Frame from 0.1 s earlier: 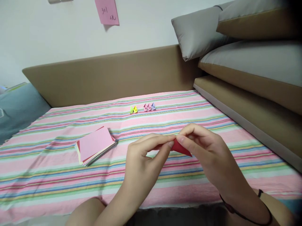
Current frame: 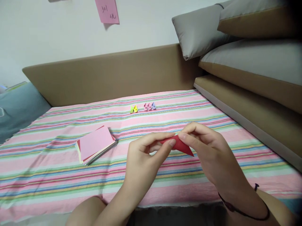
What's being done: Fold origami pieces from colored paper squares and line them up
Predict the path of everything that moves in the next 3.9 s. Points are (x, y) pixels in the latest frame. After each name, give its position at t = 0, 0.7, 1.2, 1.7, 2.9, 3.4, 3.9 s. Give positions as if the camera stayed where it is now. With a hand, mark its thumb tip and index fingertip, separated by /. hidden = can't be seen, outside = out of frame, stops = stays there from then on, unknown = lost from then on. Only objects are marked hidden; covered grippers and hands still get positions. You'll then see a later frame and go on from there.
red origami paper: (179, 144) (176, 141) (177, 140) (178, 141) (168, 134) (167, 137) (166, 139)
left hand: (177, 143)/(177, 136) (177, 143)/(168, 141) (167, 134)/(173, 138) (164, 131)/(175, 141) (165, 133)/(163, 134) (165, 134)/(163, 137) (165, 134)/(163, 137)
right hand: (181, 132)/(184, 142) (181, 134)/(183, 143) (182, 130)/(182, 139) (179, 131)/(182, 140) (166, 138)/(168, 142) (167, 136)/(172, 144) (173, 131)/(178, 146)

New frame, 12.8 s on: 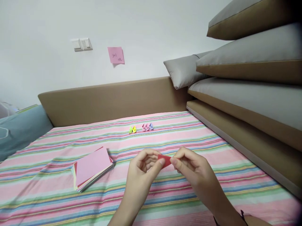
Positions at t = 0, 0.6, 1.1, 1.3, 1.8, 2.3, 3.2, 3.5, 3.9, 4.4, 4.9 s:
red origami paper: (166, 161) (162, 162) (164, 161) (167, 158) (167, 159) (167, 159) (163, 154) (162, 153) (166, 158) stops
left hand: (167, 161)/(162, 158) (168, 165)/(167, 167) (165, 166)/(165, 171) (164, 163)/(163, 169) (162, 162)/(162, 170) (160, 162)/(161, 170) (160, 159)/(160, 150) (159, 158)/(161, 151) (161, 166)/(167, 156) (162, 169)/(166, 156) (166, 166)/(166, 157)
right hand: (172, 157)/(177, 169) (167, 159)/(167, 166) (168, 158)/(170, 164) (170, 156)/(172, 160) (167, 161)/(167, 169) (173, 161)/(167, 167) (169, 158)/(165, 144) (169, 159)/(169, 142) (175, 164)/(172, 157) (173, 168)/(167, 155) (170, 167)/(165, 156)

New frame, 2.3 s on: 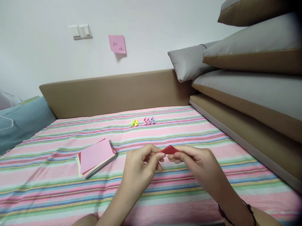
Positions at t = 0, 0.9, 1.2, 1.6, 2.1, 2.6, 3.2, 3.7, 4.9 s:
red origami paper: (170, 150) (165, 145) (165, 144) (169, 149) (170, 151) (170, 150) (172, 152) (167, 149) (162, 147)
left hand: (162, 152)/(163, 160) (163, 149)/(163, 141) (162, 149)/(164, 142) (164, 156)/(170, 146) (164, 159)/(170, 146) (169, 156)/(170, 147) (162, 160)/(177, 153) (168, 152)/(164, 142) (163, 148)/(161, 145)
right hand: (175, 152)/(170, 157) (172, 148)/(168, 135) (172, 150)/(172, 134) (178, 154)/(176, 147) (176, 158)/(171, 145) (173, 157)/(168, 146) (180, 161)/(176, 152) (176, 153)/(172, 143) (170, 151)/(169, 158)

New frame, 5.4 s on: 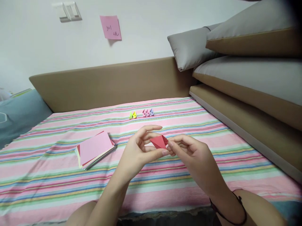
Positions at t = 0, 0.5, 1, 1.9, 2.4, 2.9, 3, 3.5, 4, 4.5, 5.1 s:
red origami paper: (160, 141) (158, 142) (167, 150) (170, 156) (172, 160) (178, 166) (176, 166) (174, 165) (172, 151) (167, 148) (168, 150)
left hand: (169, 151)/(163, 132) (168, 147)/(163, 138) (165, 153)/(173, 152) (168, 151)/(173, 151) (167, 154)/(171, 157) (169, 156)/(170, 163) (170, 156)/(169, 166) (168, 154)/(168, 162) (177, 160)/(175, 159) (175, 154)/(170, 138) (170, 147)/(169, 145)
right hand: (169, 142)/(167, 148) (172, 145)/(165, 148) (175, 144)/(171, 150) (176, 150)/(170, 153) (175, 151)/(173, 159) (179, 154)/(176, 164) (178, 155)/(175, 165) (175, 154)/(170, 163) (180, 149)/(176, 149) (174, 149)/(173, 151) (169, 153)/(171, 144)

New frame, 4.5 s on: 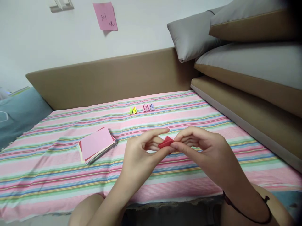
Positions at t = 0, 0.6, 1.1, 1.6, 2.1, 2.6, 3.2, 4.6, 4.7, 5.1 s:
red origami paper: (167, 143) (168, 145) (169, 138) (165, 140) (169, 135) (168, 139) (172, 134) (172, 139) (172, 140) (171, 142)
left hand: (175, 148)/(170, 132) (170, 141)/(169, 139) (168, 141)/(164, 136) (164, 136)/(166, 138) (166, 138)/(170, 138) (162, 138)/(167, 136) (170, 147)/(162, 139) (166, 146)/(170, 141) (166, 147)/(169, 141) (167, 149)/(171, 144)
right hand: (174, 143)/(174, 145) (169, 147)/(172, 138) (171, 136)/(171, 135) (170, 137)/(167, 136) (172, 140)/(169, 135) (172, 137)/(169, 134) (185, 131)/(180, 122) (183, 145)/(176, 144) (184, 145)/(177, 145) (185, 147)/(177, 148)

